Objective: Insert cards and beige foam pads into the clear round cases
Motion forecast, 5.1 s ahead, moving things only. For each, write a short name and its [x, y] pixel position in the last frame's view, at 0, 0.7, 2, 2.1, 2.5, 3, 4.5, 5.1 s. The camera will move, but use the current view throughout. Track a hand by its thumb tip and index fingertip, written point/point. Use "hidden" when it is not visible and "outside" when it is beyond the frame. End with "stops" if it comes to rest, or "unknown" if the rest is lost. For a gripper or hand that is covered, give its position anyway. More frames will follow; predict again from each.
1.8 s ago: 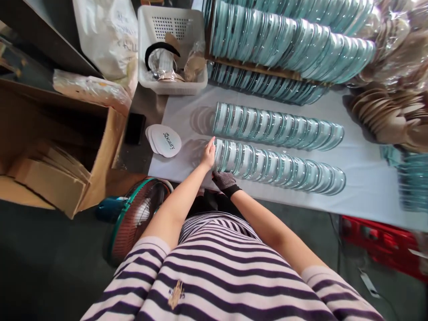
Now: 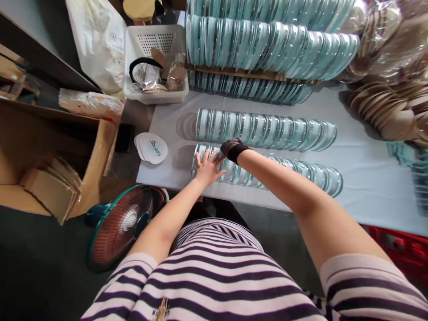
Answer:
left hand: [224, 171]/[226, 157] [224, 170]/[224, 157] [237, 175]/[239, 160] [237, 175]/[239, 160] [239, 177]/[241, 161] [249, 180]/[251, 164] [265, 181]/[269, 165] [281, 185]/[284, 169]
right hand: [223, 155]/[222, 153] [225, 188]/[224, 186] [243, 172]/[240, 169] [240, 181]/[239, 179] [246, 181]/[243, 178] [256, 162]/[252, 161] [267, 192]/[262, 190] [292, 163]/[285, 159]

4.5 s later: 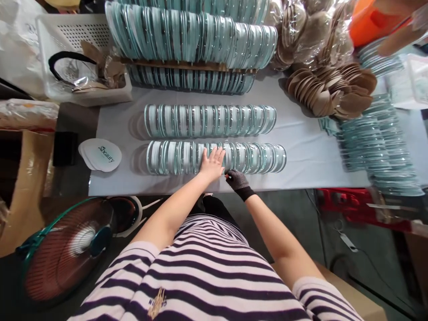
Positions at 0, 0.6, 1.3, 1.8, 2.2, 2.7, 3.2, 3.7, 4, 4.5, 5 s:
left hand: [224, 167]/[225, 151] [237, 167]/[238, 153] [235, 167]/[236, 152] [244, 166]/[243, 151] [247, 166]/[248, 150] [247, 167]/[248, 151] [260, 168]/[263, 153] [260, 168]/[263, 153] [259, 168]/[262, 154] [270, 168]/[272, 152] [269, 168]/[272, 153]
right hand: [228, 176]/[224, 176] [244, 146]/[239, 144] [241, 170]/[236, 169] [255, 158]/[250, 156] [248, 147]/[246, 147] [245, 181]/[242, 180] [261, 147]/[256, 143] [266, 165]/[262, 164] [256, 181]/[251, 180] [272, 147]/[268, 144] [270, 176]/[267, 175]

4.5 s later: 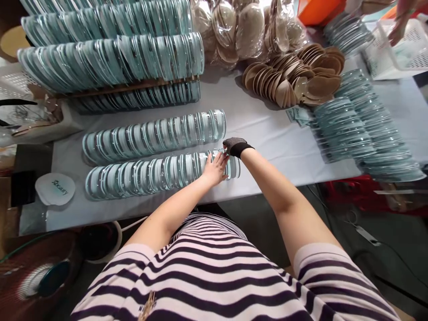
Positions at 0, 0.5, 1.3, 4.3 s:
stack of white oval logo cards: [57, 189] [57, 189] [57, 189] [45, 191]
left hand: [229, 174]/[229, 157] [228, 175]/[228, 157] [90, 199]/[74, 193] [37, 193]/[53, 187]
right hand: [227, 152]/[225, 149] [233, 182]/[231, 181] [137, 193]/[139, 192] [30, 191]/[50, 179]

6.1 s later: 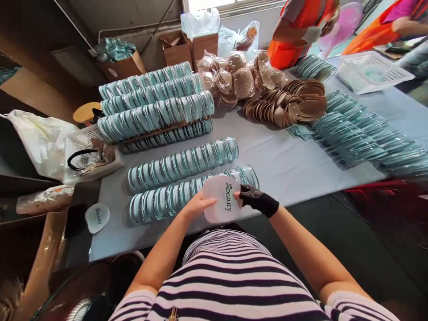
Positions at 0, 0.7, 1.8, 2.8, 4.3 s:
stack of white oval logo cards: [221, 199] [217, 179] [243, 159] [246, 161] [229, 161]
white oval logo card: hidden [223, 174] [253, 179] [254, 181] hidden
left hand: [219, 201]/[221, 195] [215, 182]/[212, 177] [241, 161]/[238, 157] [243, 163]/[241, 159] [227, 163]/[224, 159]

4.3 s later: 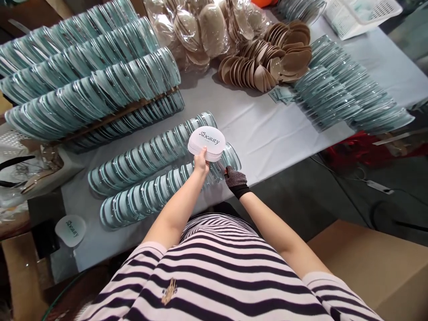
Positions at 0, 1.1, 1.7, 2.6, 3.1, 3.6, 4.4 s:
stack of white oval logo cards: [207, 144] [205, 157] [194, 151] [194, 151] [197, 154] [189, 157] [174, 154]
white oval logo card: hidden [212, 152] [217, 189] [210, 175] hidden hidden hidden
white oval logo card: hidden hidden hidden hidden hidden [192, 152] [202, 191]
left hand: [205, 146]/[201, 142] [206, 159]/[203, 155] [190, 156]/[189, 151] [192, 156]/[191, 151] [194, 157]/[192, 153] [190, 162]/[188, 157] [173, 159]/[170, 154]
right hand: [225, 172]/[225, 171] [222, 157]/[226, 146] [223, 198]/[221, 189] [208, 181]/[207, 175] [209, 170]/[212, 173] [200, 158]/[206, 143] [208, 203]/[210, 198]

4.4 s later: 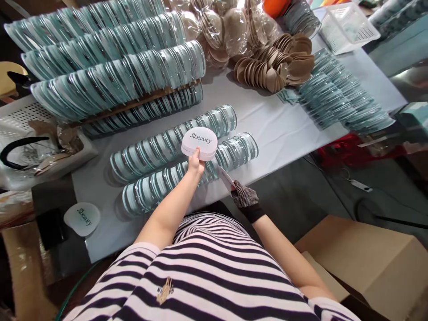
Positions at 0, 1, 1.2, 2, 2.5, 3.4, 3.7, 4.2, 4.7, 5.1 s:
stack of white oval logo cards: [199, 143] [201, 143] [200, 145] [203, 141] [197, 151] [192, 143] [188, 147] [194, 147] [177, 148] [175, 150]
white oval logo card: [226, 178] [219, 164] hidden hidden hidden hidden hidden hidden hidden hidden
white oval logo card: hidden hidden hidden hidden [213, 145] [210, 165] hidden hidden hidden hidden
white oval logo card: hidden hidden hidden hidden hidden hidden hidden [198, 143] [214, 161] [195, 176]
left hand: [199, 147]/[194, 143] [200, 147]/[197, 143] [199, 147]/[197, 143] [204, 147]/[201, 143] [197, 152]/[195, 149] [190, 150]/[186, 146] [188, 150]/[185, 146] [195, 150]/[192, 146] [178, 152]/[175, 149] [178, 154]/[175, 150]
right hand: [234, 189]/[233, 185] [220, 169]/[220, 170] [219, 172]/[219, 172] [224, 154]/[225, 150] [223, 152]/[223, 146] [210, 174]/[211, 173] [209, 176]/[207, 175] [210, 148]/[212, 139] [218, 171]/[220, 168] [202, 187]/[204, 185]

